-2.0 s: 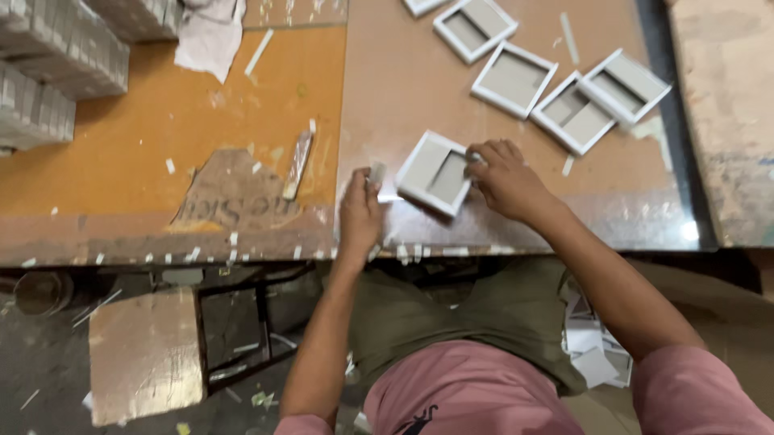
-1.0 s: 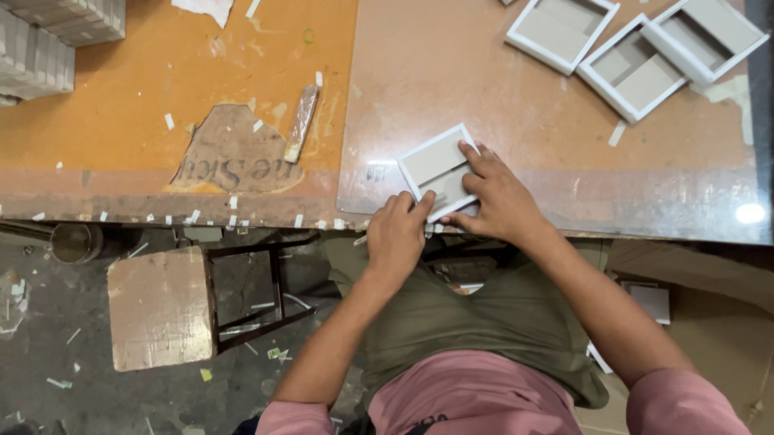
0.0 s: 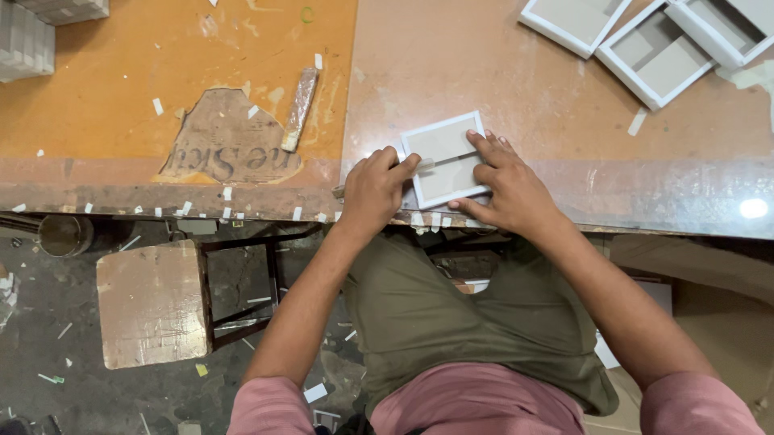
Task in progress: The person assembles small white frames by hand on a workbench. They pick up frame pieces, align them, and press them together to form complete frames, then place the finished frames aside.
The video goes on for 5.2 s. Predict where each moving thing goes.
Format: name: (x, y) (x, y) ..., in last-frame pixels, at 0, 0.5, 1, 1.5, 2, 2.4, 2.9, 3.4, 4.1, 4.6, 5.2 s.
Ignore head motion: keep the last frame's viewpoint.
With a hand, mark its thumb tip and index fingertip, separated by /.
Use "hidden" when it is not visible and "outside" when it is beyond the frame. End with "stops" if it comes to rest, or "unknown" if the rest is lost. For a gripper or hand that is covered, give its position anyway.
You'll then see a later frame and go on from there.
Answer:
small white cardboard frame: (445, 160) (448, 157) (446, 157) (443, 165) (431, 176) (434, 170) (450, 141) (457, 146) (442, 136) (459, 162) (447, 145)
flat wooden creasing stick: (385, 176) (395, 228) (392, 207) (377, 187) (377, 186) (377, 185) (401, 227) (379, 210) (377, 196) (358, 187) (355, 184)
left hand: (405, 168)/(419, 153) (412, 221)/(430, 205) (404, 202)/(418, 176) (393, 170)/(394, 153) (394, 168)/(392, 155) (393, 170)/(391, 154) (429, 214)/(442, 197) (390, 198)/(391, 193) (406, 192)/(416, 173) (383, 174)/(380, 156) (378, 170)/(372, 152)
right hand: (454, 203)/(486, 186) (457, 201)/(485, 185) (459, 201)/(484, 184) (462, 209)/(487, 191) (448, 219)/(472, 201) (463, 211)/(472, 199) (475, 187)/(471, 160) (484, 195)/(479, 179) (438, 185)/(434, 143) (444, 210)/(460, 171) (463, 204)/(460, 186)

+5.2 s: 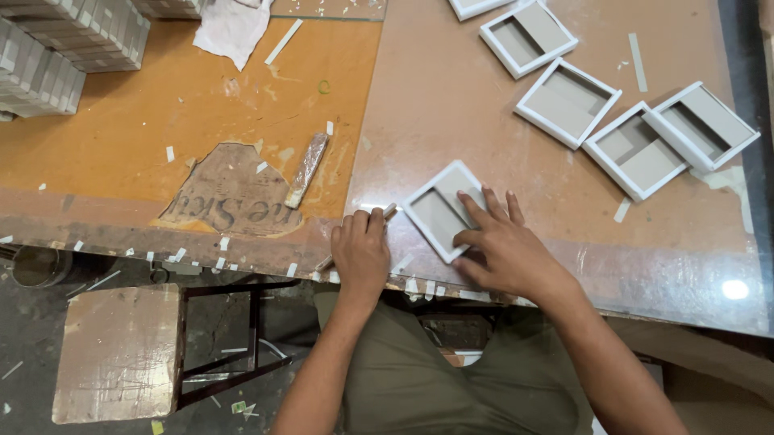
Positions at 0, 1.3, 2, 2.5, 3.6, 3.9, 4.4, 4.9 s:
small white cardboard frame: (450, 210) (450, 224) (457, 230) (457, 231) (477, 244) (626, 375) (528, 248) (480, 249)
flat wooden creasing stick: (359, 239) (351, 237) (398, 185) (395, 193) (376, 213) (360, 214) (427, 251) (445, 251)
left hand: (382, 227)/(378, 211) (373, 215)/(379, 199) (426, 188)/(439, 178) (419, 192)/(431, 178) (411, 214)/(415, 215) (390, 213)/(393, 209) (427, 249)/(452, 219) (465, 251)/(492, 219)
right hand: (462, 268)/(460, 250) (467, 280)/(467, 249) (459, 274)/(487, 264) (462, 280)/(488, 265) (491, 292)/(504, 285) (640, 430)/outside (531, 278)/(517, 267) (506, 292)/(477, 249)

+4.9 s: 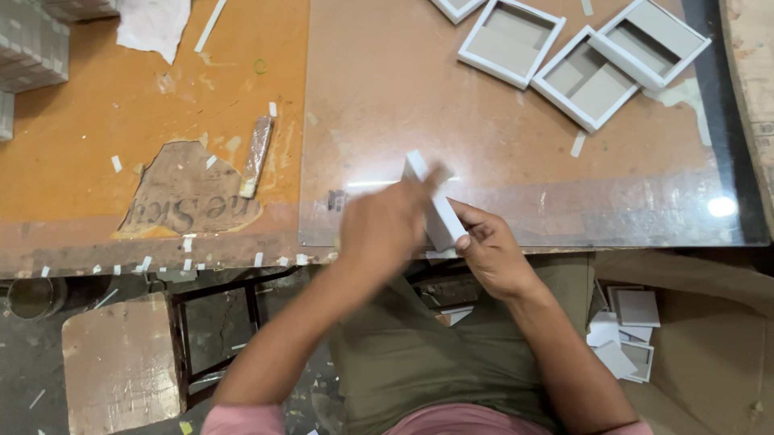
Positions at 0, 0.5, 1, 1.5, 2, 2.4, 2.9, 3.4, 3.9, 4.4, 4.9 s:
small white cardboard frame: (435, 203) (412, 206) (405, 194) (396, 213) (398, 232) (383, 206) (401, 224) (400, 225) (420, 214) (418, 227) (408, 200)
flat wooden creasing stick: (399, 211) (361, 186) (398, 244) (353, 174) (350, 219) (389, 254) (347, 222) (351, 248) (395, 263) (323, 182) (390, 169)
left hand: (419, 207)/(440, 171) (389, 173)/(394, 158) (426, 238)/(438, 214) (367, 165)/(366, 151) (392, 213)/(366, 167) (432, 257)/(421, 216) (382, 205)/(384, 177) (389, 222)/(396, 200) (442, 253)/(433, 205) (370, 156)/(352, 132) (419, 160)/(424, 151)
right hand: (463, 241)/(436, 204) (425, 251)/(418, 229) (429, 246)/(410, 241) (419, 255)/(405, 219) (420, 258)/(402, 241) (422, 265)/(424, 213) (438, 252)/(412, 213) (449, 266)/(413, 222) (441, 249)/(436, 190) (440, 269)/(413, 214) (442, 228)/(481, 165)

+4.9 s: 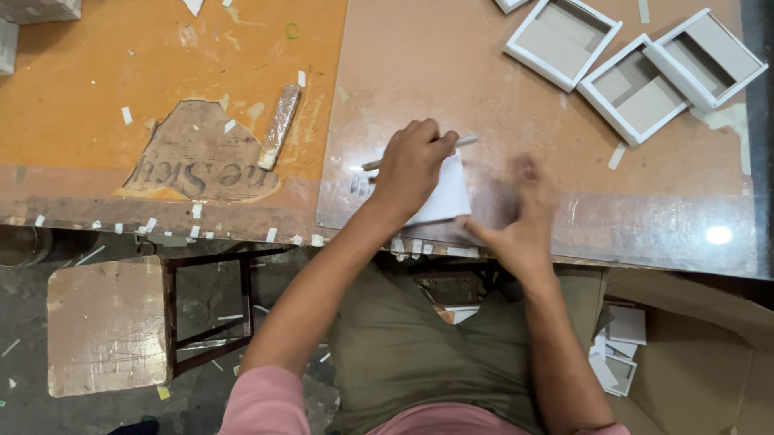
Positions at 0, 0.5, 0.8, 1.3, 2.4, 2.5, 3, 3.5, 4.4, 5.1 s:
small white cardboard frame: (438, 190) (422, 170) (436, 176) (430, 176) (737, 349) (726, 349) (673, 346) (628, 343) stops
small white cardboard frame: (633, 91) (633, 91) (633, 91) (633, 91) (633, 91) (633, 91) (591, 129) (463, 163) (444, 153) (428, 160)
flat wooden creasing stick: (418, 153) (416, 224) (399, 151) (392, 188) (409, 243) (409, 208) (401, 184) (444, 185) (435, 192) (403, 164)
left hand: (451, 148)/(457, 139) (444, 225)/(458, 211) (430, 166)/(446, 161) (412, 199)/(419, 178) (406, 222)/(404, 227) (404, 180)/(409, 187) (397, 152)/(407, 157) (453, 197)/(476, 152) (469, 200)/(461, 158) (425, 170)/(422, 153)
right hand: (465, 221)/(515, 160) (453, 211)/(495, 162) (443, 236)/(449, 188) (444, 226)/(458, 183) (708, 318)/outside (664, 266)/(711, 242) (555, 169)/(559, 159) (476, 228)/(468, 205) (474, 226)/(453, 196) (440, 241)/(434, 209)

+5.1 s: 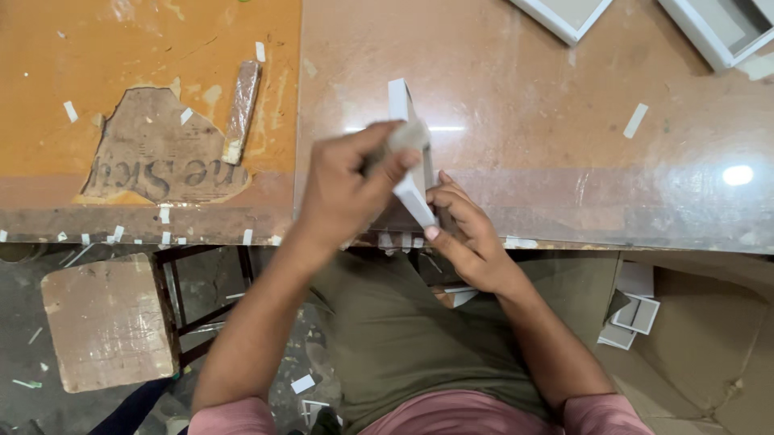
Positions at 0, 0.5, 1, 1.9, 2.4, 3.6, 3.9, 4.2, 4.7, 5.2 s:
small white cardboard frame: (412, 155) (409, 165) (432, 200) (418, 205) (444, 154) (450, 163) (450, 162) (445, 162) (442, 181) (434, 185)
flat wooden creasing stick: (387, 153) (409, 213) (335, 133) (312, 125) (360, 155) (345, 148) (376, 126) (369, 221) (380, 126) (362, 198)
left hand: (411, 161)/(408, 137) (436, 218)/(434, 182) (358, 116)/(348, 90) (338, 105)/(334, 87) (394, 151)/(397, 137) (391, 129)/(384, 119) (406, 131)/(414, 119) (387, 223)/(401, 212) (417, 131)/(430, 117) (399, 202)/(406, 180)
right hand: (433, 235)/(426, 197) (444, 234)/(425, 195) (459, 243)/(447, 188) (404, 274)/(412, 167) (408, 213)/(423, 137) (445, 218)/(434, 193) (442, 217)/(440, 202) (460, 209)/(439, 199) (460, 237)/(481, 216) (455, 235)/(478, 214)

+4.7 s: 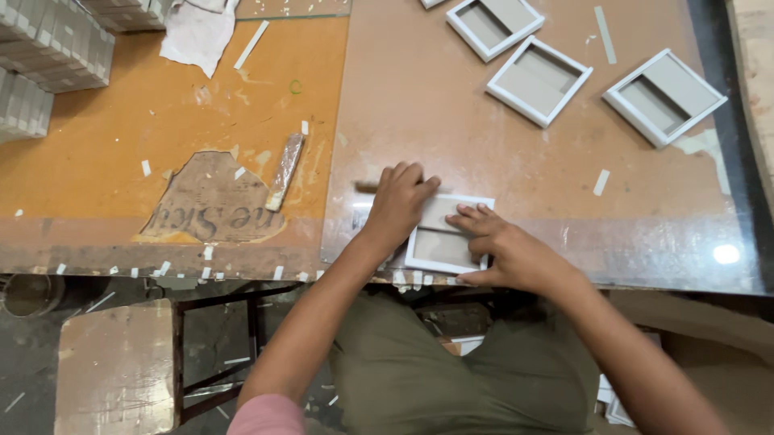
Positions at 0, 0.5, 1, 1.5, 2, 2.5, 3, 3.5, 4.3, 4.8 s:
small white cardboard frame: (450, 233) (444, 236) (431, 239) (459, 223) (444, 209) (446, 220) (442, 222) (645, 342) (635, 373) (626, 398)
small white cardboard frame: (538, 81) (538, 81) (538, 81) (538, 81) (538, 81) (538, 81) (538, 81) (538, 81) (512, 101) (454, 221)
flat wooden creasing stick: (397, 190) (379, 248) (379, 311) (407, 211) (406, 225) (427, 187) (413, 236) (361, 241) (365, 234) (432, 275)
left hand: (427, 194)/(439, 184) (411, 253)/(418, 234) (383, 310)/(387, 294) (430, 195)/(434, 182) (441, 223)/(445, 208) (461, 180)/(463, 175) (440, 272)/(453, 268) (391, 247)/(396, 238) (387, 240)/(391, 223) (447, 279)/(483, 241)
right hand: (465, 286)/(483, 267) (460, 285)/(480, 266) (422, 280)/(425, 267) (479, 224)/(523, 194) (458, 247)/(489, 166) (459, 261)/(490, 166) (474, 271)/(463, 195) (658, 413)/(712, 326) (472, 126)/(514, 84) (490, 282)/(457, 215)

